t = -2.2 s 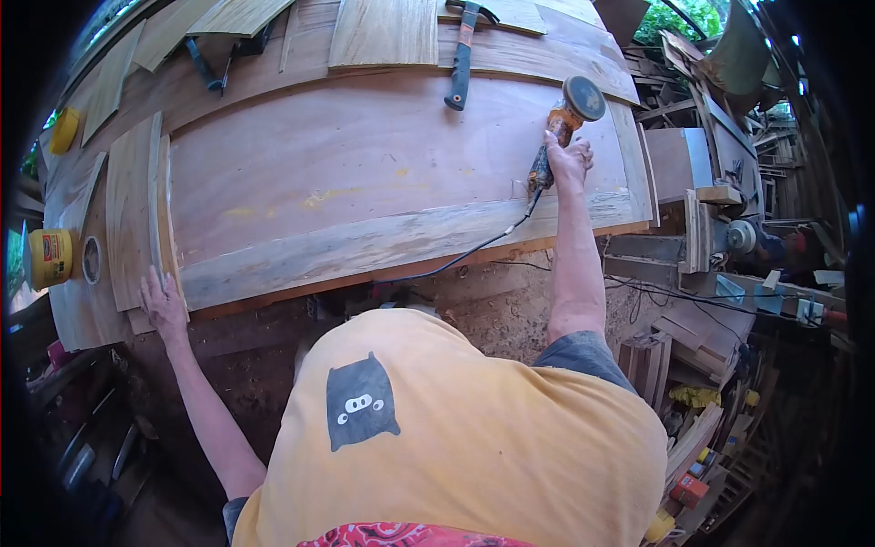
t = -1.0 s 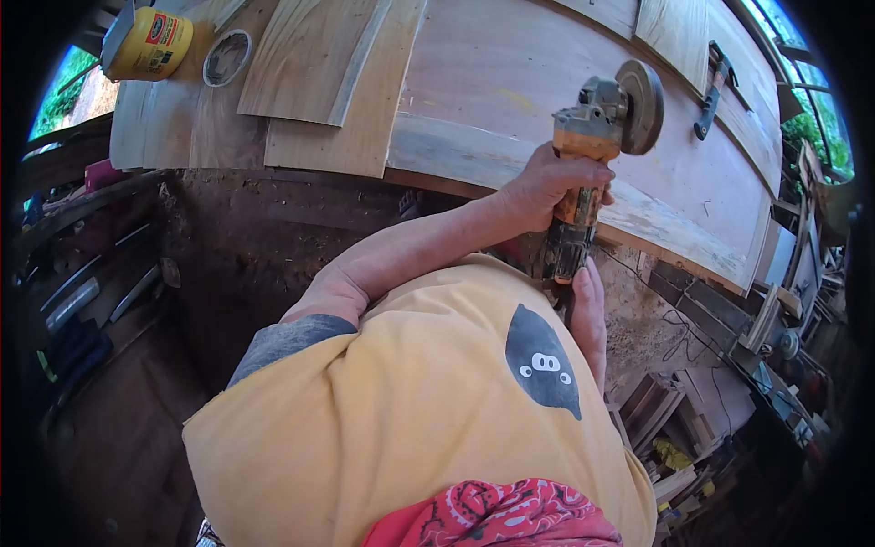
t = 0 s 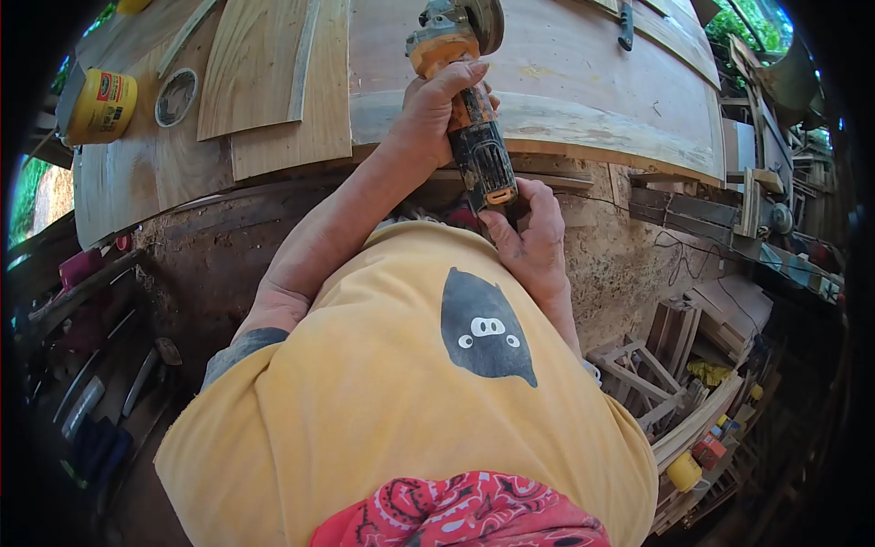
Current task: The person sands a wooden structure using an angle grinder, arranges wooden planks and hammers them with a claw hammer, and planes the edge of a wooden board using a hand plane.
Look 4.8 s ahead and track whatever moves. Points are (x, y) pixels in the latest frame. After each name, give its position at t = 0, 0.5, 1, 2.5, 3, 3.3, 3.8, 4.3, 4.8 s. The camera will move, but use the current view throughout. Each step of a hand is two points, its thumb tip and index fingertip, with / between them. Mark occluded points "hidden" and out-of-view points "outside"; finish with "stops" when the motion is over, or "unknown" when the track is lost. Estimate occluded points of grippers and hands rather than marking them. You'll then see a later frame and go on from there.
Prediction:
orange and black angle grinder: (461, 93) (488, 110) (486, 112) (423, 149) (429, 150) (425, 144) (416, 125) (413, 120) (418, 128)
left hand: (479, 65)/(478, 71) (507, 82)/(504, 88) (510, 91)/(504, 93) (459, 152)/(426, 142) (459, 145)/(433, 140) (456, 142)/(433, 139) (445, 122)/(425, 121) (442, 115)/(422, 112) (446, 125)/(428, 121)
right hand: (487, 218)/(514, 183) (499, 222)/(524, 174) (494, 223)/(522, 168) (441, 222)/(433, 197) (450, 219)/(441, 198) (445, 213)/(438, 193) (435, 190)/(431, 176) (434, 184)/(431, 169) (438, 193)/(434, 175)

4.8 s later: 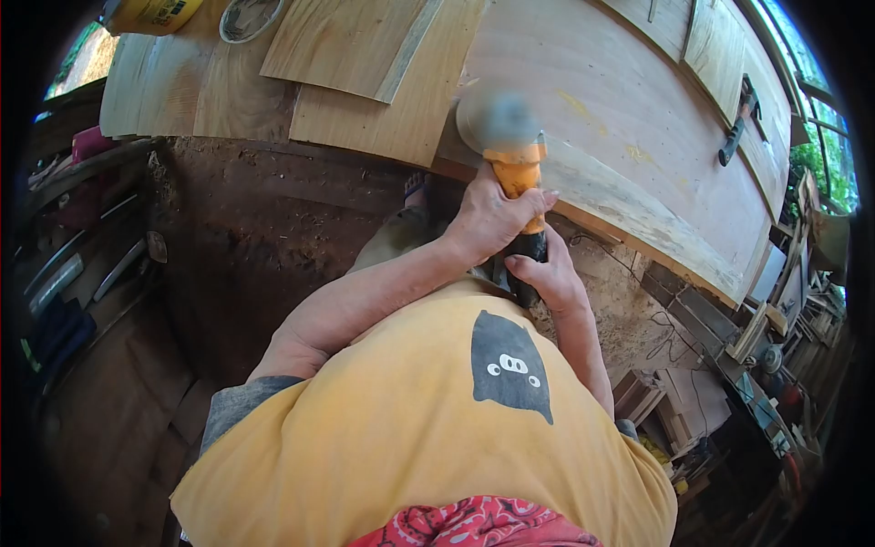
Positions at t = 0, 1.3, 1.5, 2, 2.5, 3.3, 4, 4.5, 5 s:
orange and black angle grinder: (517, 179) (587, 223) (572, 223) (598, 232) (609, 241) (653, 260) (575, 226) (522, 179) (632, 219)
left hand: (548, 195)/(528, 173) (606, 250)/(585, 222) (597, 245)/(576, 220) (614, 256)/(595, 227) (619, 260)/(602, 237) (663, 283)/(638, 256) (589, 248)/(572, 225) (554, 201)/(545, 189) (645, 246)/(618, 215)
right hand: (510, 261)/(509, 231) (564, 293)/(559, 268) (557, 292)/(554, 262) (580, 298)/(575, 267) (583, 307)/(578, 281) (624, 307)/(618, 295) (553, 297)/(552, 268) (517, 263)/(517, 230) (598, 272)/(594, 256)

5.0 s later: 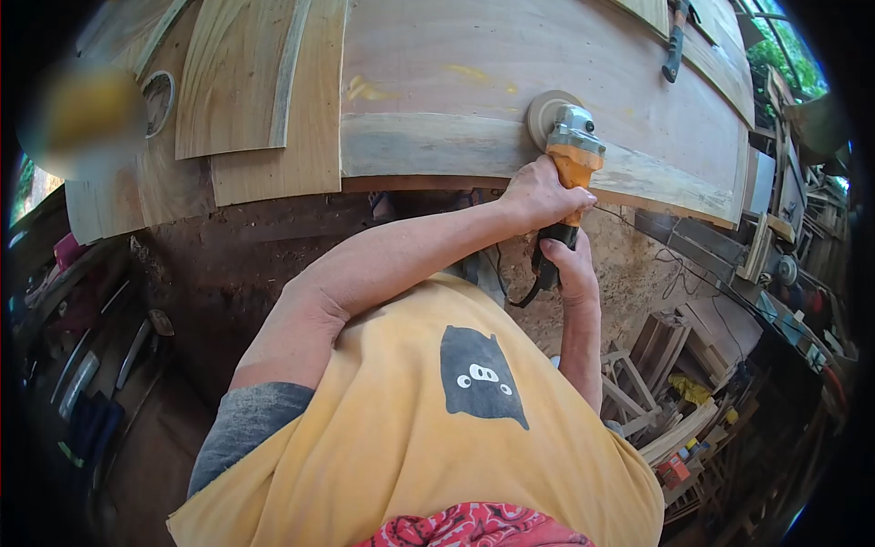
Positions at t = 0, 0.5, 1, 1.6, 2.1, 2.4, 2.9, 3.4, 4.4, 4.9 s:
orange and black angle grinder: (570, 172) (442, 164) (400, 164) (485, 171) (583, 175) (649, 200) (610, 173) (572, 169) (698, 203) (609, 193)
left hand: (590, 198)/(555, 171) (465, 183)/(447, 160) (425, 179)/(416, 164) (508, 194)/(491, 173) (597, 195)/(577, 175) (660, 218)/(632, 193) (633, 191)/(608, 174) (598, 184)/(578, 171) (709, 219)/(685, 197) (631, 208)/(609, 189)
right hand: (546, 240)/(543, 223) (441, 251)/(442, 217) (407, 251)/(411, 218) (470, 254)/(470, 225) (565, 240)/(563, 216) (629, 251)/(626, 238) (604, 236)/(597, 213) (572, 241)/(565, 211) (688, 244)/(680, 234) (622, 255)/(605, 224)

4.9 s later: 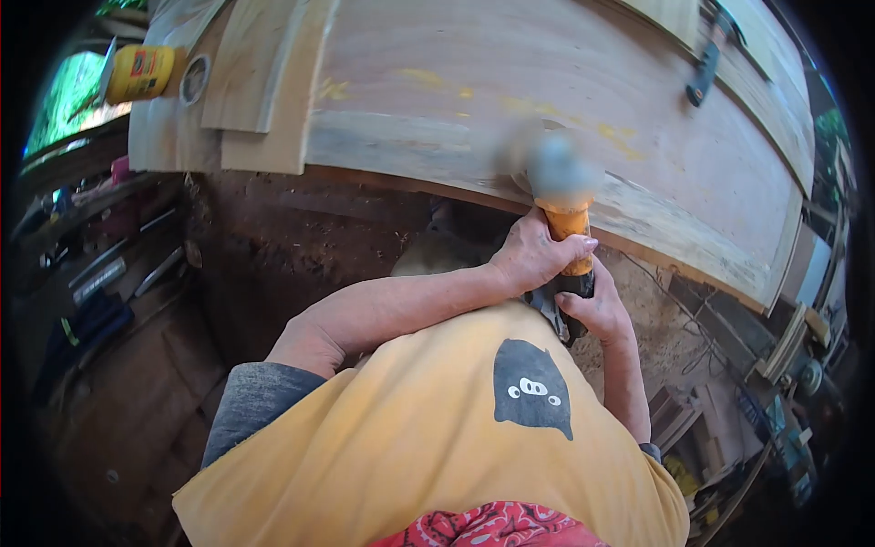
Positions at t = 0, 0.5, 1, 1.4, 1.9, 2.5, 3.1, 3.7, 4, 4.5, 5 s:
orange and black angle grinder: (567, 222) (365, 159) (380, 149) (535, 181) (715, 269) (761, 301) (778, 242) (780, 239) (791, 247) (806, 232) (802, 152)
left hand: (587, 244)/(573, 219) (381, 167)/(393, 165) (396, 156)/(406, 155) (558, 206)/(552, 189) (720, 291)/(710, 269) (763, 314)/(753, 298) (790, 244)/(778, 238) (793, 259)/(782, 240) (796, 271)/(788, 248) (728, 194)/(737, 156) (713, 188)/(727, 150)
right hand: (561, 298)/(561, 259) (392, 236)/(395, 208) (395, 226)/(402, 201) (523, 268)/(527, 227) (691, 311)/(689, 292) (743, 321)/(737, 311) (756, 305)/(753, 271) (733, 305)/(746, 267) (764, 312)/(761, 275) (787, 243)/(787, 244) (792, 172)/(799, 178)

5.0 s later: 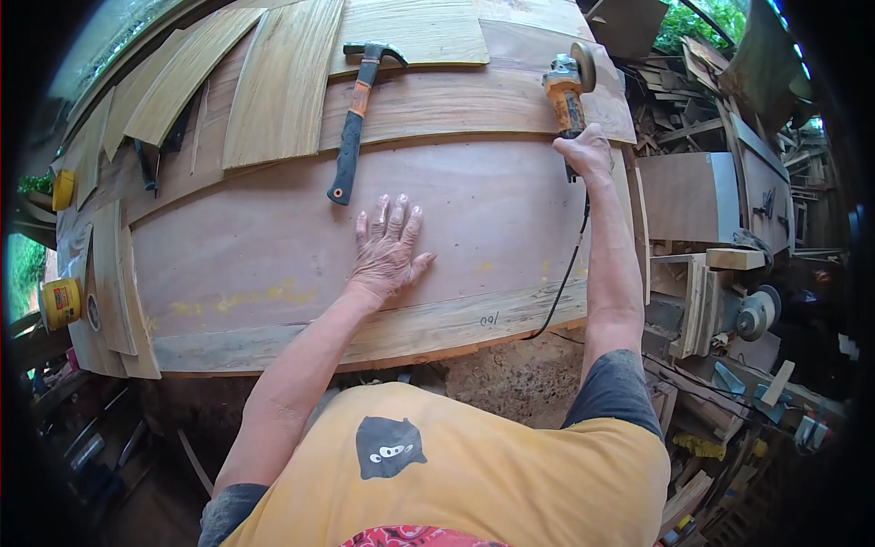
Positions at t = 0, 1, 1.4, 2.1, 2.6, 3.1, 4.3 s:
orange and black angle grinder: (567, 107) (529, 57) (530, 57) (515, 63) (515, 59) (509, 56) (518, 60)
right hand: (559, 145)/(583, 140) (528, 83)/(549, 90) (525, 79)/(548, 82) (506, 93)/(531, 87) (513, 89)/(544, 81) (507, 95)/(536, 73) (513, 96)/(545, 85)

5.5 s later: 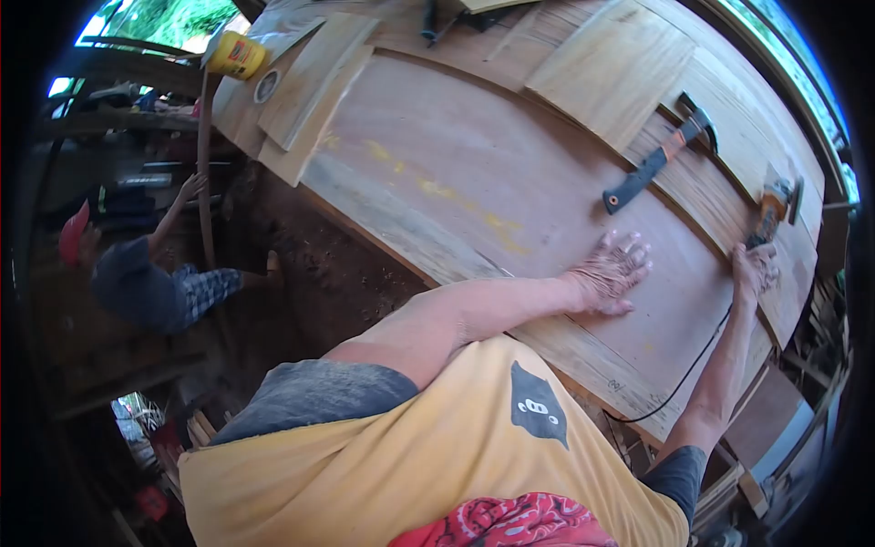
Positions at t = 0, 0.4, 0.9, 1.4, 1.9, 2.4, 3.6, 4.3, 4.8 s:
orange and black angle grinder: (770, 219) (770, 228) (762, 238) (759, 230) stops
wooden plank with a pale grey edge: (312, 78) (312, 78) (312, 78) (312, 78) (312, 78) (317, 85) (310, 143) (363, 151) (375, 141)
left hand: (629, 308)/(648, 265) (629, 308)/(648, 265) (568, 277)/(580, 250) (275, 121)/(265, 120) (256, 111)/(256, 118) (268, 118)/(271, 123) (278, 199)/(290, 188) (308, 203)/(323, 206) (305, 183)/(322, 194)
right hand: (741, 247)/(765, 250) (747, 244)/(765, 257) (729, 270)/(758, 284) (524, 202)/(558, 201) (539, 202)/(566, 199) (375, 139)/(394, 133) (293, 182)/(301, 178) (353, 189)/(379, 198) (377, 137)/(410, 144)

